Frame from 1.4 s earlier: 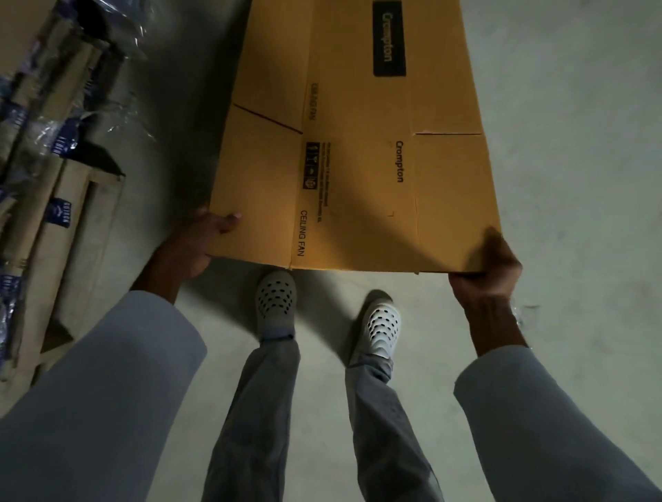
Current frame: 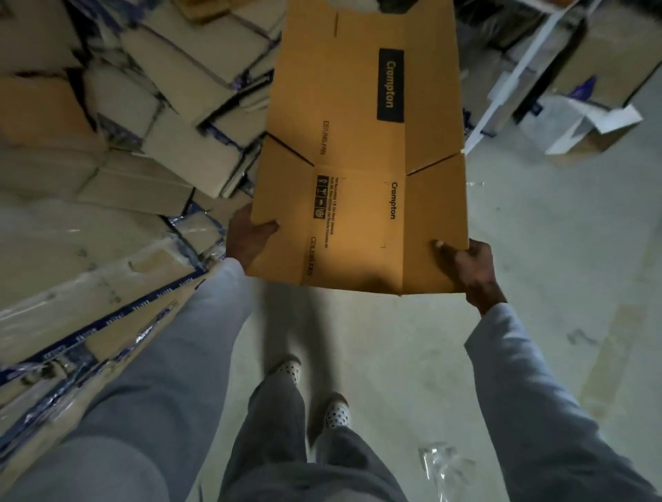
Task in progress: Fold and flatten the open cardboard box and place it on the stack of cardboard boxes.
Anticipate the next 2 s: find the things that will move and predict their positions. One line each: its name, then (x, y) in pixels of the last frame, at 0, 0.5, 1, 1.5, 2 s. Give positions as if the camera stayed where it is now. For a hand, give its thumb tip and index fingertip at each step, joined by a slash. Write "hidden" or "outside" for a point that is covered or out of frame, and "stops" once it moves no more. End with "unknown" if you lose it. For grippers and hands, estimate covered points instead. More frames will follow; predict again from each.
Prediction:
flattened orange-brown Crompton cardboard box: (362, 140) outside outside outside outside
left hand: (280, 221)/(271, 208) (173, 98)/(176, 99) outside/(118, 8) outside outside
right hand: (437, 240)/(441, 243) (357, 91)/(364, 98) outside outside outside

